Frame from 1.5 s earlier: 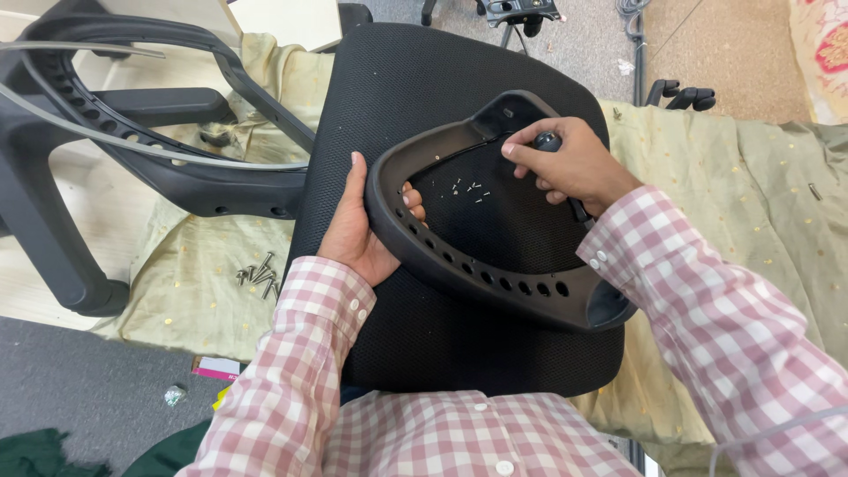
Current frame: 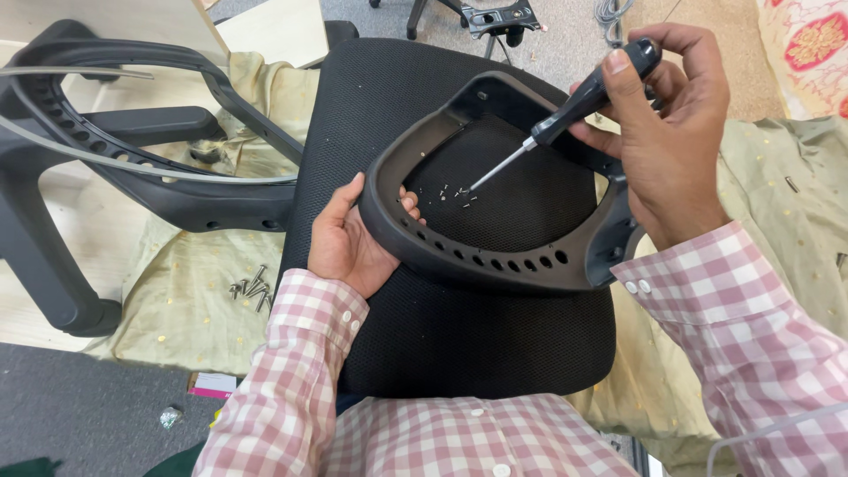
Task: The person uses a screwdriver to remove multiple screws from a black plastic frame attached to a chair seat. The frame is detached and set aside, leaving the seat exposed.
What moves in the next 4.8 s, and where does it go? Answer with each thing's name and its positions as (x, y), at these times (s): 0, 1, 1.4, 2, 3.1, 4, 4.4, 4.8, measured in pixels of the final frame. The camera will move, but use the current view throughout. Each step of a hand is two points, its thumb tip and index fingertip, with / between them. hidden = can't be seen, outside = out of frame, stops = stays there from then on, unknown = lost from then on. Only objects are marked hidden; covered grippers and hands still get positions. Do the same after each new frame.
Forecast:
black plastic armrest frame: (477, 269) (467, 278) stops
black-handled screwdriver: (563, 119) (470, 110) (470, 101) (464, 107) (453, 106) (444, 104) (445, 116) (439, 108)
right hand: (611, 57)/(637, 39) (487, 61)/(530, 38) (479, 49)/(531, 44) (462, 55)/(526, 60) (458, 83)/(502, 54) (452, 119)/(437, 82) (423, 84)/(487, 101) (444, 124)/(419, 85)

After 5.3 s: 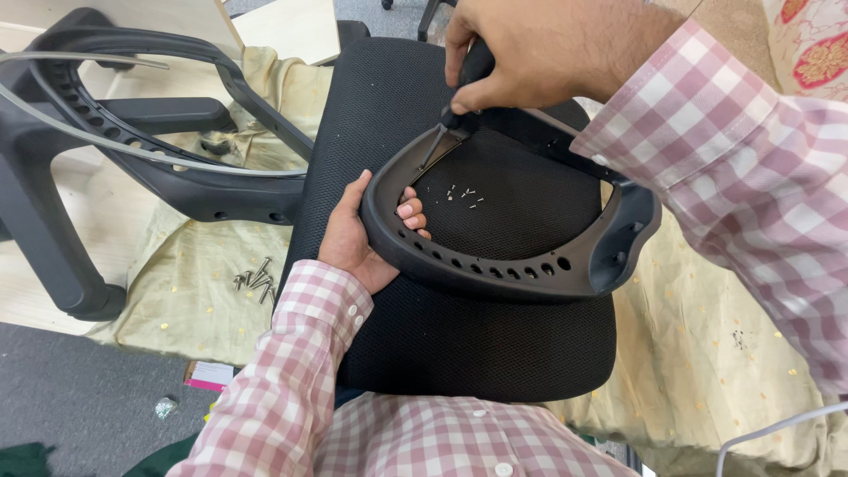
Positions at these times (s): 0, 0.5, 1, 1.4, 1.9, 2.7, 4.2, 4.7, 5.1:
black-handled screwdriver: (457, 110) (465, 116) (473, 121) (465, 112) (462, 112) (482, 132) (475, 112) (477, 116) (481, 123)
right hand: (465, 106)/(472, 73) (450, 82)/(490, 90) (482, 110)/(526, 91) (465, 129)/(449, 76) (470, 126)/(449, 84) (480, 124)/(507, 96) (482, 128)/(474, 85) (490, 125)/(477, 91) (498, 130)/(483, 100)

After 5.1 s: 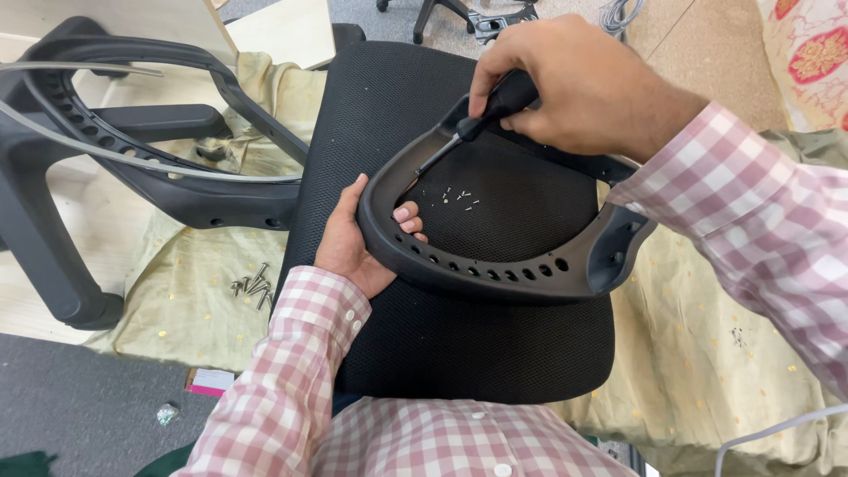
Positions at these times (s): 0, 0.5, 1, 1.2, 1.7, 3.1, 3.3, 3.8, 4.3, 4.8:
black-handled screwdriver: (477, 122) (461, 123) (469, 116) (465, 112) (468, 116) (451, 104) (441, 107) (452, 106) (456, 102) (464, 98)
right hand: (494, 129)/(479, 99) (469, 118)/(455, 84) (527, 6)/(499, 42) (527, 5)/(505, 46) (531, 36)/(521, 43) (463, 48)/(467, 20) (460, 64)/(464, 40) (479, 47)/(482, 27) (480, 42)/(473, 24) (500, 31)/(487, 19)

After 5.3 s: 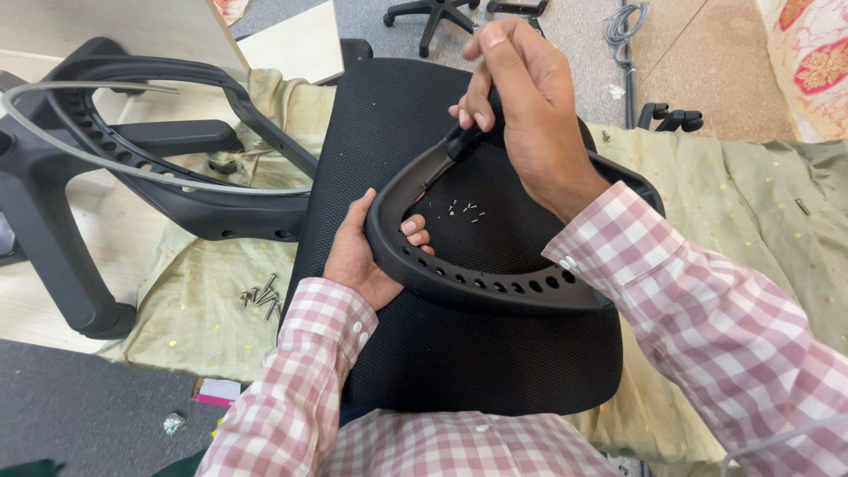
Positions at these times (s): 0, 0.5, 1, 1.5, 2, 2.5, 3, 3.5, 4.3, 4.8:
right hand: (498, 28)/(470, 61) (470, 123)/(457, 97) (479, 130)/(471, 89) (459, 117)/(476, 75) (483, 109)/(525, 100) (478, 121)/(486, 103) (496, 132)/(483, 97) (496, 133)/(477, 93) (467, 139)/(457, 106) (483, 133)/(479, 98)

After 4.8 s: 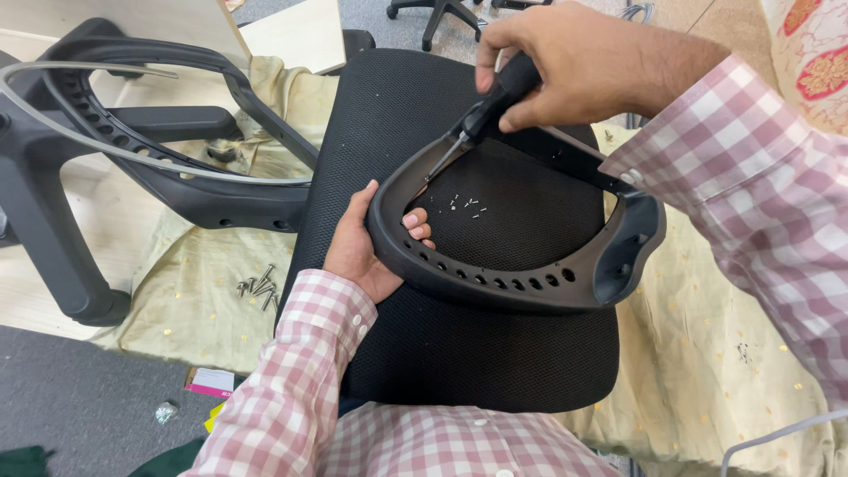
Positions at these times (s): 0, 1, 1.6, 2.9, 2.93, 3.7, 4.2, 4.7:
black-handled screwdriver: (478, 119) (483, 131) (474, 131) (480, 131) (480, 132) (468, 126) (476, 116) (463, 103)
right hand: (492, 122)/(487, 87) (497, 108)/(528, 94) (485, 110)/(515, 108) (482, 98)/(537, 111) (482, 100)/(529, 107) (500, 1)/(481, 39) (486, 20)/(498, 39) (486, 27)/(499, 6)

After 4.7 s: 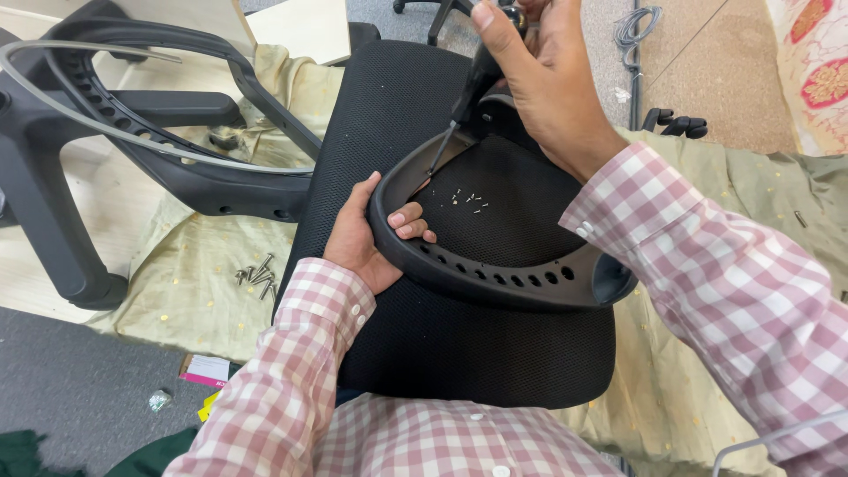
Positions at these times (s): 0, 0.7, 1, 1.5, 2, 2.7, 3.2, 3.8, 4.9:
black-handled screwdriver: (469, 98) (483, 95) (481, 92) (476, 94) (470, 91) (481, 97) (519, 84) (566, 161) (572, 230)
left hand: (375, 172)/(424, 179) (377, 172)/(426, 179) (376, 173)/(425, 180) (375, 174)/(426, 180) (375, 173)/(426, 179) (374, 173)/(425, 180) (377, 173)/(428, 179) (376, 158)/(359, 140) (488, 173)/(479, 168)
right hand: (495, 21)/(509, 1) (514, 24)/(517, 4) (497, 33)/(526, 7) (490, 17)/outside (497, 16)/(494, 1) (480, 22)/(498, 4) outside (635, 121)/(637, 113) (491, 158)/(491, 162)

